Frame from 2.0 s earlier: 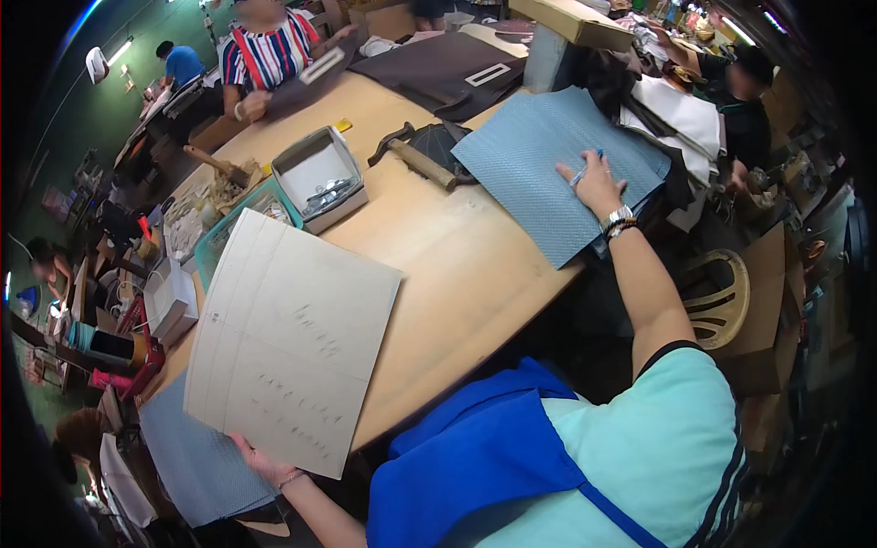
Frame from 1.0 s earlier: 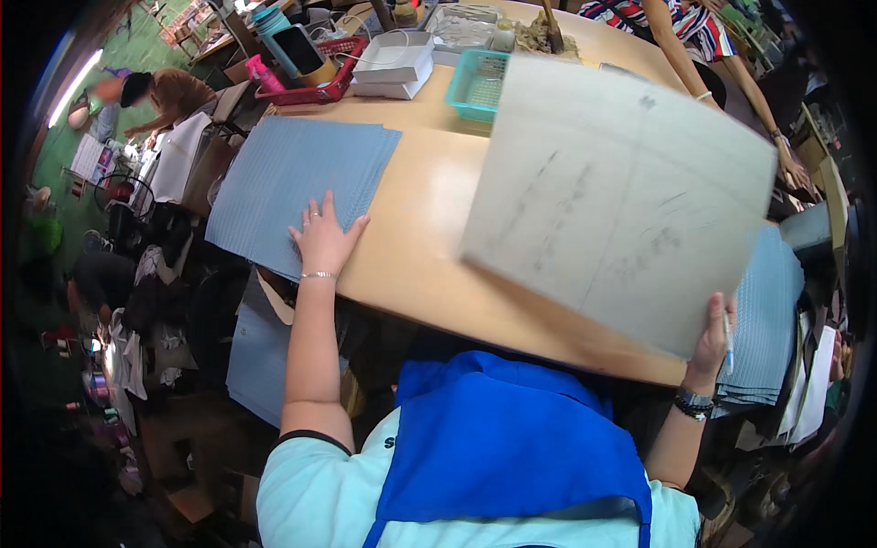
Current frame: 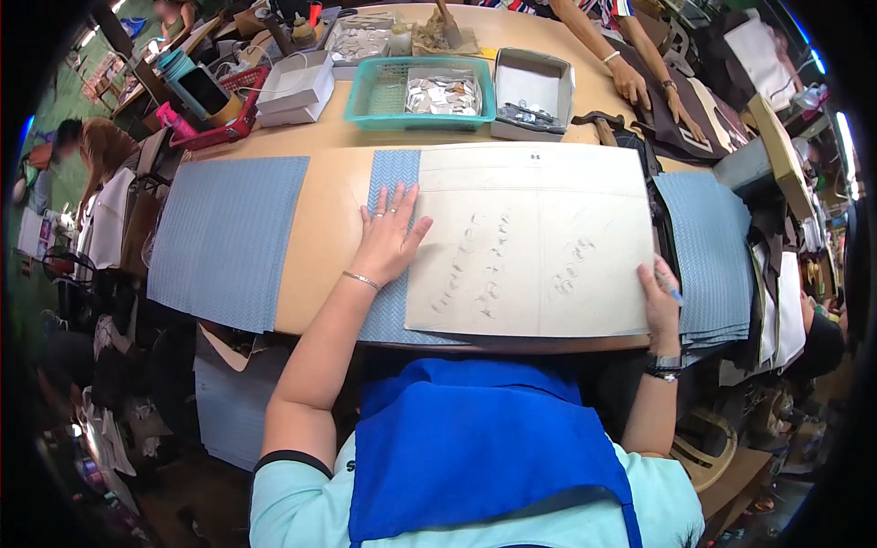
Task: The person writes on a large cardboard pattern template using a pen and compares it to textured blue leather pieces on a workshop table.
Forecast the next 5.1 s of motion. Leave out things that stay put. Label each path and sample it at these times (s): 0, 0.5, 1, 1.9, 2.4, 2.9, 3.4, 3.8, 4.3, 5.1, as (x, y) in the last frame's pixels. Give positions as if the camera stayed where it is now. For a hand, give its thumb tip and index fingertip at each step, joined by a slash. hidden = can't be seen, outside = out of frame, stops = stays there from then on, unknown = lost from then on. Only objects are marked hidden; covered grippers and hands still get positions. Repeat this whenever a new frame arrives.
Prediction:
cardboard pattern template: (532, 240) (482, 242) stops
blue ballpoint pen: (670, 289) (605, 276) (592, 227) (594, 217) (594, 216) (590, 210) (624, 213) (430, 311) (418, 329) (614, 323)
left hand: (428, 223)/(411, 189) (387, 220)/(365, 183) (379, 220)/(364, 185) (388, 221)/(370, 184) (390, 220)/(372, 183) (406, 247)/(393, 188) (413, 261)/(410, 181) (421, 260)/(415, 182) (421, 257)/(413, 186) (406, 256)/(411, 177)
right hand: (640, 264)/(636, 251) (584, 268)/(598, 242) (566, 229)/(582, 207) (568, 218)/(583, 196) (568, 216)/(581, 196) (568, 209)/(579, 192) (617, 197)/(603, 182) (409, 324)/(405, 315) (397, 336)/(396, 330) (591, 326)/(591, 324)

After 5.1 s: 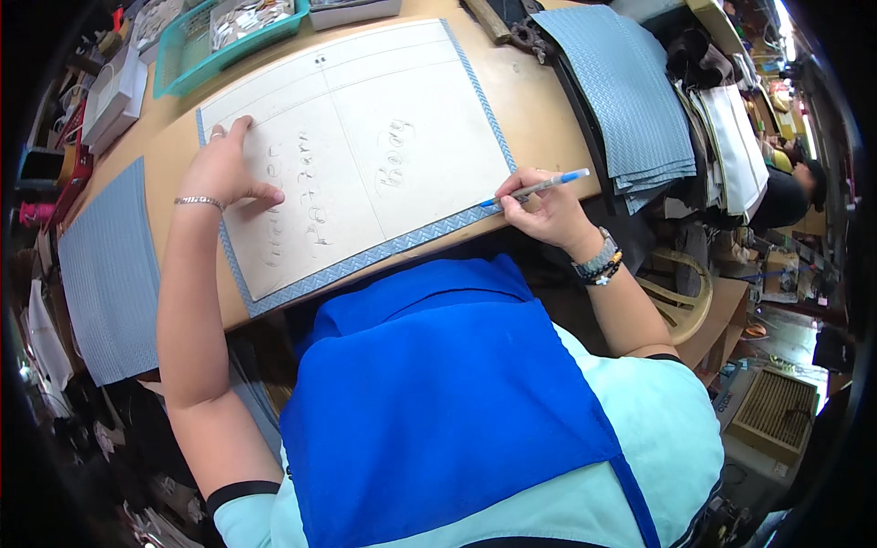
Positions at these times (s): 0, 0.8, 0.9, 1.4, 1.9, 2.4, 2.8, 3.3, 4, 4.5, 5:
cardboard pattern template: (354, 153) (354, 153) (354, 153) (354, 153) (354, 153) (354, 153) (349, 154) (196, 132) (213, 112) (252, 105) (405, 69)
blue ballpoint pen: (534, 188) (421, 39) (380, 24) (340, 22) (345, 24) (360, 54) (400, 120) (464, 118) (716, 61) (681, 101) (637, 131)
blue textured leather sheet: (356, 159) (356, 159) (356, 159) (356, 159) (356, 159) (356, 159) (356, 159) (393, 157) (640, 57) (628, 77) (621, 67)
blue textured leather sheet: (110, 274) (110, 274) (110, 274) (110, 274) (110, 274) (110, 274) (110, 274) (110, 274) (110, 274) (110, 274) (107, 296)
left hand: (269, 204)/(245, 119) (275, 204)/(245, 121) (277, 205)/(245, 122) (281, 208)/(246, 123) (281, 210)/(247, 124) (266, 212)/(236, 131) (193, 166)/(186, 142) (97, 257)/(114, 231) (109, 262)/(121, 231) (123, 257)/(137, 220) (159, 240)/(131, 237)
right hand: (507, 199)/(506, 196) (387, 52)/(385, 54) (355, 36)/(357, 39) (320, 46)/(327, 45) (327, 38)/(334, 43) (343, 60)/(353, 53) (378, 147)/(394, 120) (437, 126)/(455, 117) (708, 54)/(721, 57) (651, 82)/(663, 82) (583, 89)/(561, 80)

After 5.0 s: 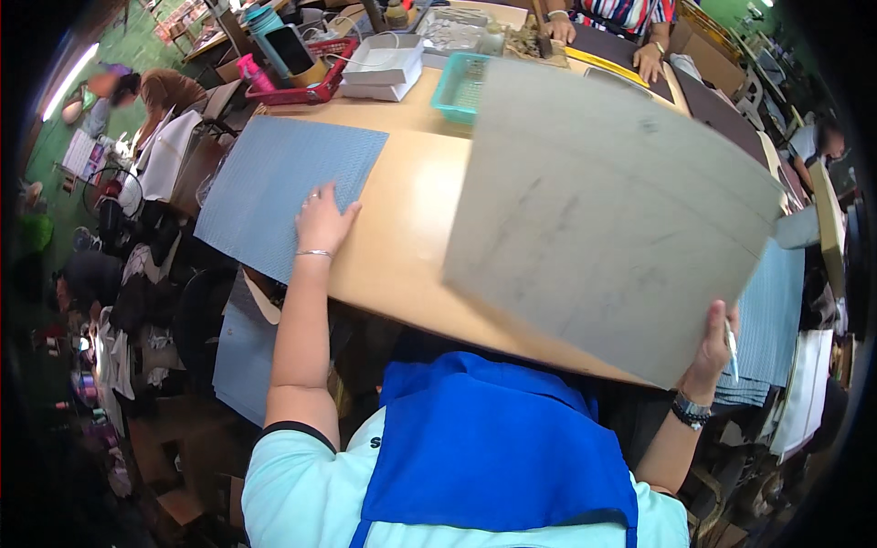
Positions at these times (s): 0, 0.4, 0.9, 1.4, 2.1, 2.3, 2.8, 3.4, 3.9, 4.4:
cardboard pattern template: (610, 219) (685, 190) (690, 204) (656, 229) (538, 251) stops
blue ballpoint pen: (732, 349) (758, 357) (759, 355) (752, 356) (649, 290) (648, 289) (656, 262) (648, 252) stops
blue textured leather sheet: (288, 192) (290, 191) (401, 201) (516, 246) (534, 253) stops
left hand: (362, 198)/(339, 175) (341, 200)/(331, 199) (390, 191)/(397, 198) (465, 256)/(454, 203) (452, 212)/(438, 172) unknown
right hand: (714, 304)/(704, 290) (760, 309)/(753, 295) (763, 309)/(758, 295) (746, 310)/(739, 300) (629, 271)/(648, 253) (628, 269)/(646, 252) (632, 249)/(647, 237) (625, 245)/(639, 231) stops

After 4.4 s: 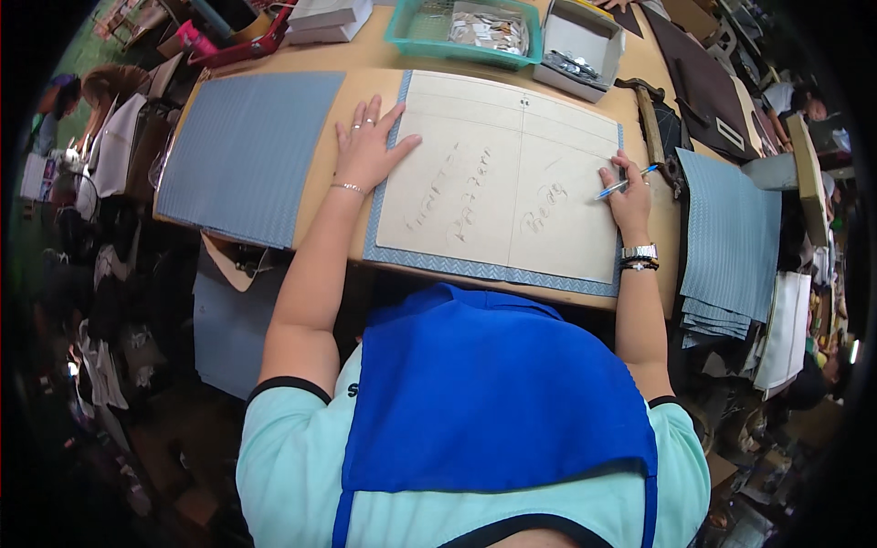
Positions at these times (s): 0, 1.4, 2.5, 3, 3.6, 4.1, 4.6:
blue ballpoint pen: (625, 182) (426, 238) (626, 287) (604, 222) (558, 87) stops
left hand: (418, 141)/(398, 106) (435, 181)/(453, 108) (421, 177)/(447, 106) (422, 179)/(446, 108) (430, 184)/(445, 115) stops
right hand: (603, 171)/(613, 160) (402, 251)/(402, 244) (604, 285)/(605, 283) (573, 227)/(573, 224) (534, 94)/(537, 95) stops

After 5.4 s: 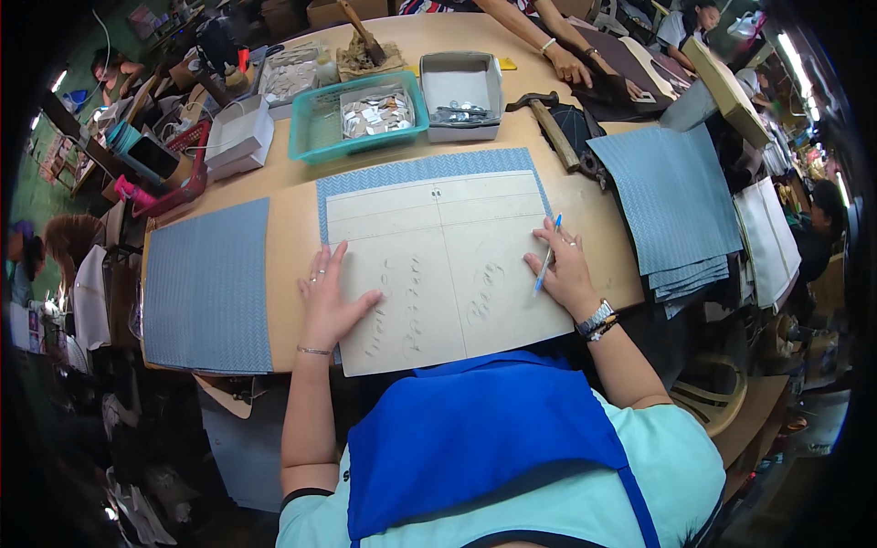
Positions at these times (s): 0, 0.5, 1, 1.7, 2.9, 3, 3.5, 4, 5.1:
cardboard pattern template: (447, 270) (358, 222) (274, 207) (368, 223) (587, 129) (548, 162) (501, 259) (629, 173) (684, 132)
blue ballpoint pen: (548, 253) (555, 253) (777, 173) (678, 205) (708, 245) (691, 249) (636, 263) (734, 256) (746, 265)
blue textured leather sheet: (438, 244) (487, 245) (688, 189) (666, 194) stops
blue textured leather sheet: (206, 288) (206, 288) (206, 288) (206, 288) (396, 270) (417, 264) (428, 261) (445, 264) (378, 243)
left hand: (378, 302)/(340, 244) (236, 287)/(246, 267) (185, 300)/(199, 276) (258, 287)/(274, 264) (353, 289)/(328, 241) (381, 274)/(353, 227) (358, 253)/(331, 219) (364, 239)/(340, 205) (356, 304)/(365, 308)
right hand: (528, 259)/(539, 235) (546, 243)/(553, 237) (769, 155)/(774, 152) (664, 183)/(680, 168) (694, 207)/(682, 193) (671, 208)/(660, 197) (607, 252)/(605, 234) (725, 203)/(720, 184) (747, 208)/(743, 193)

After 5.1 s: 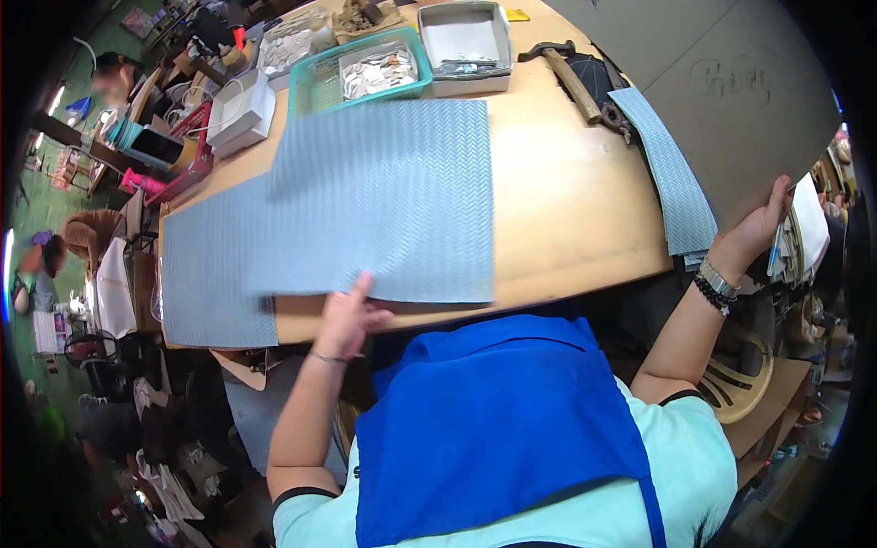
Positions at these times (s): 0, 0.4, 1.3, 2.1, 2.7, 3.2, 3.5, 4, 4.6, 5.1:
cardboard pattern template: (713, 82) (683, 58) (456, 198) (445, 205) (448, 208) (447, 207) (450, 207) (452, 206) (448, 208) (445, 212)
blue ballpoint pen: (782, 240) (785, 231) (592, 202) (564, 143) (553, 145) (555, 140) (558, 140) (558, 141) (551, 141) (548, 141)
blue textured leather sheet: (384, 205) (407, 230) (441, 206) (448, 211) stops
left hand: (364, 271)/(376, 274) (347, 262)/(319, 229) (352, 208)/(326, 179) (346, 212)/(323, 180) unknown
right hand: (785, 174)/(780, 158) (781, 180)/(780, 162) (566, 186)/(573, 160) (540, 144)/(546, 122) (526, 153)/(539, 126) stops

